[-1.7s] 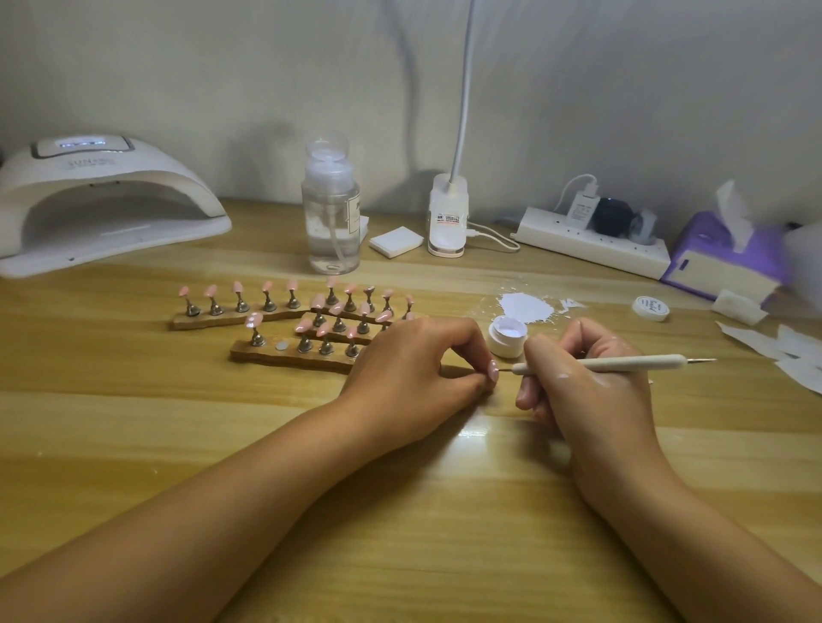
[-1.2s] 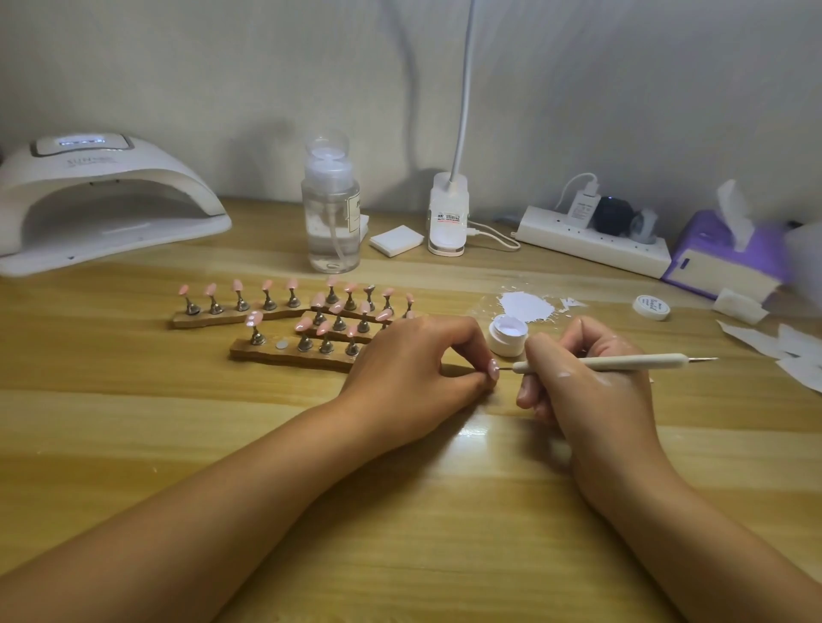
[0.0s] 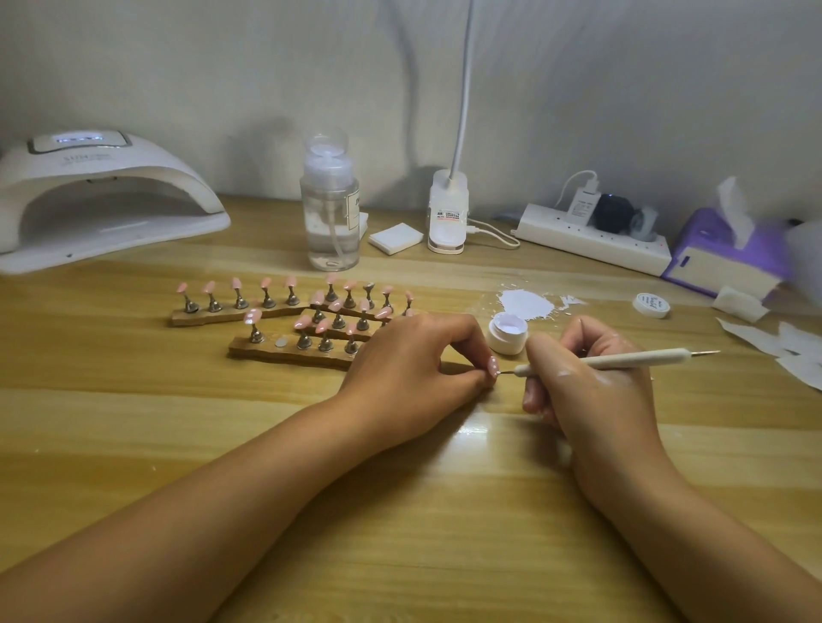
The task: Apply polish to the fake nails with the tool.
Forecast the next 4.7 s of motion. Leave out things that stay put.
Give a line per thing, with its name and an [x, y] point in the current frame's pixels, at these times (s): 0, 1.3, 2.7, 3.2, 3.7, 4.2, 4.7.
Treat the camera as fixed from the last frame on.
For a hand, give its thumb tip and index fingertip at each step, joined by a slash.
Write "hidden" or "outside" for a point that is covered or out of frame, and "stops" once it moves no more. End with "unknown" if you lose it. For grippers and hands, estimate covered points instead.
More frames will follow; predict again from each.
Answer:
white dotting tool: [608, 361] [610, 361] [613, 361] [658, 366] [541, 409] [386, 382] [405, 377]
pink fake nail on metal stand: [492, 369] [493, 369] [493, 370] [494, 364] [248, 220] [209, 293] [261, 328]
left hand: [489, 374]/[497, 372] [491, 376]/[495, 373] [491, 378]/[496, 374] [495, 371]/[499, 365] [262, 235]/[252, 226] [220, 304]/[207, 298] [267, 334]/[261, 324]
right hand: [527, 348]/[545, 377] [522, 340]/[553, 370] [533, 338]/[560, 359] [582, 325]/[615, 353] [455, 349]/[456, 362] [325, 374]/[363, 339] [350, 378]/[374, 339]

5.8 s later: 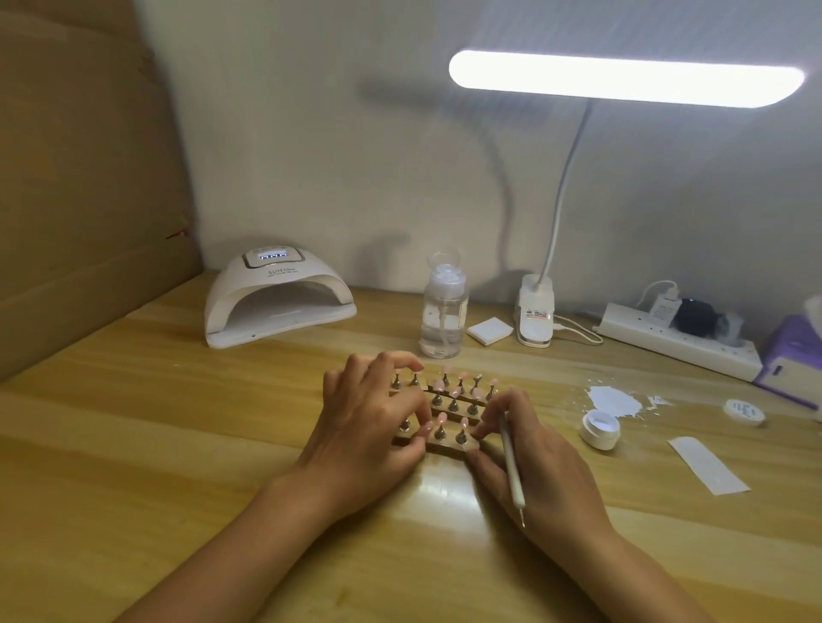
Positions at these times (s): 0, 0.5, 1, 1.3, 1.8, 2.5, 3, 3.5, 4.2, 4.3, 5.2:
white dotting tool: [511, 465] [693, 422] [680, 431] [673, 432] [676, 433] [720, 453] [704, 456] [701, 455] [702, 455] [701, 456] [706, 461]
pink fake nail on metal stand: [425, 430] [524, 457] [598, 463] [598, 459] [596, 456] [595, 456] stops
left hand: [424, 438]/[422, 426] [537, 472]/[538, 468] [596, 468]/[609, 471] [603, 465]/[610, 466] [600, 460]/[606, 463] [602, 460]/[605, 462] [596, 460]/[604, 462] [591, 460]/[603, 461] [597, 460]/[603, 461] [596, 460]/[603, 461] [595, 460]/[595, 457]
right hand: [464, 451]/[489, 422] [658, 361]/[627, 380] [625, 415]/[644, 432] [621, 415]/[638, 432] [627, 416]/[640, 430] [634, 404]/[658, 418] [623, 431]/[641, 460] [620, 431]/[636, 459] [621, 431]/[636, 458] [623, 432]/[637, 457] [624, 437]/[649, 466]

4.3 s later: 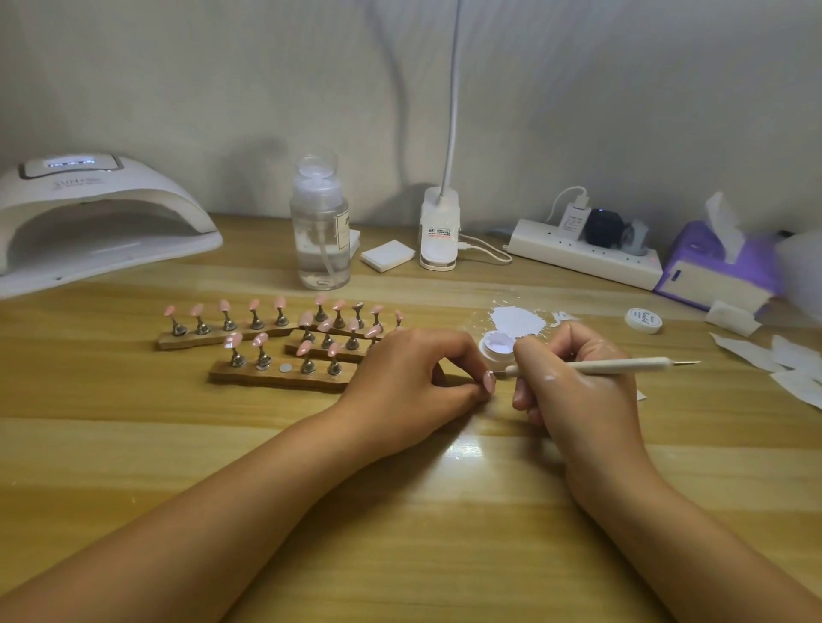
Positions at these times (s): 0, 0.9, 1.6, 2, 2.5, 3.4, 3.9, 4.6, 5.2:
right hand: [514, 350]/[530, 378] [516, 356]/[542, 387] [511, 356]/[537, 384] [512, 357]/[528, 383] [512, 357]/[530, 383] [514, 368]/[534, 391] [513, 365]/[532, 391] [512, 363]/[532, 390] [523, 362]/[543, 388]

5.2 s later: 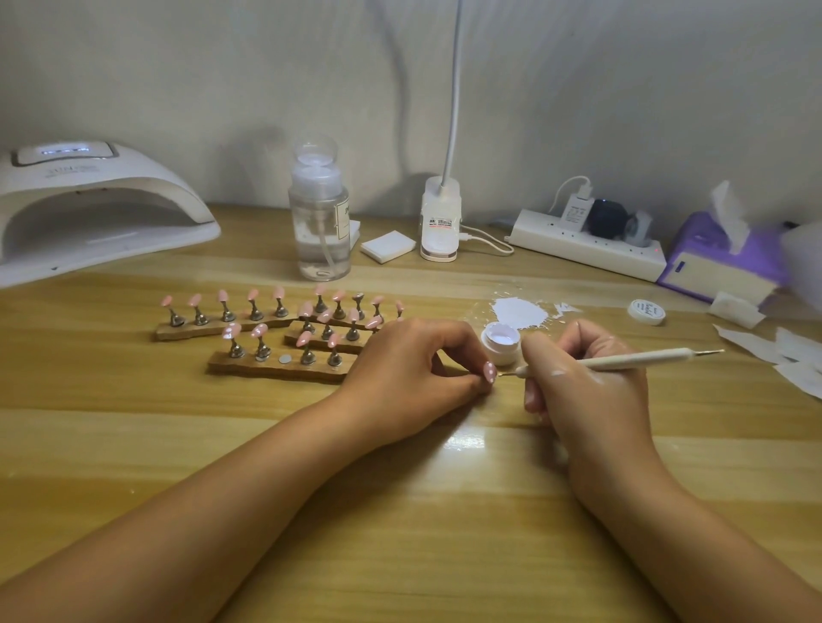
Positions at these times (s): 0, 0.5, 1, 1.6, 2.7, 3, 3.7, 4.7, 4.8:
white dotting tool: [609, 361] [604, 362] [603, 362] [610, 363] [610, 362] [647, 366] [646, 376] [631, 369] [630, 369]
pink fake nail on metal stand: [489, 372] [490, 373] [490, 373] [489, 374] [489, 373] [487, 369] [327, 235] [282, 341] [281, 340]
left hand: [490, 383]/[494, 378] [488, 383]/[492, 378] [489, 384]/[493, 380] [488, 380]/[493, 379] [486, 380]/[493, 379] [492, 374]/[492, 375] [348, 258]/[344, 246] [293, 352]/[295, 335] [294, 351]/[294, 334]
right hand: [525, 353]/[546, 378] [516, 348]/[530, 372] [517, 349]/[527, 372] [523, 346]/[540, 372] [528, 351]/[546, 379] [563, 299]/[577, 351] [571, 286]/[581, 329] [554, 296]/[563, 335] [553, 295]/[561, 336]

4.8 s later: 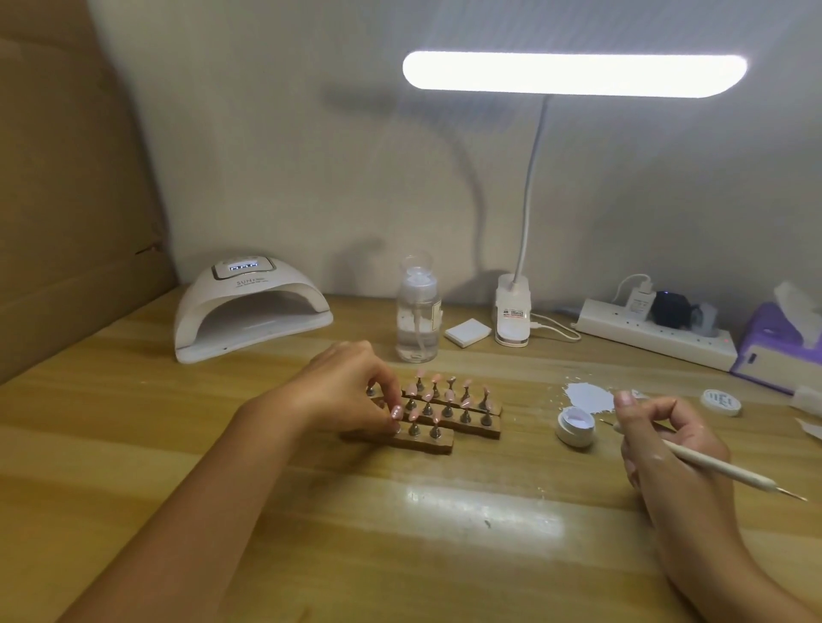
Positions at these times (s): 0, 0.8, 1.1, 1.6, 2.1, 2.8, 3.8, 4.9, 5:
white dotting tool: [700, 460] [699, 457] [696, 457] [679, 440] [675, 418] [641, 419] [673, 445] stops
pink fake nail on metal stand: [414, 424] [414, 419] [413, 421] [470, 419] [560, 470] [570, 451] stops
left hand: [404, 424]/[404, 411] [424, 429]/[419, 413] [419, 418]/[417, 411] [478, 424]/[470, 413] [578, 487]/[558, 471] [576, 457]/[572, 456] [562, 456]/[576, 457] stops
right hand: [622, 390]/[633, 425] [622, 391]/[628, 423] [621, 391]/[629, 422] [616, 392]/[613, 416] [619, 380]/[622, 405] [591, 392]/[611, 420] [592, 425]/[626, 447] [589, 430]/[609, 448] [591, 430]/[611, 448]

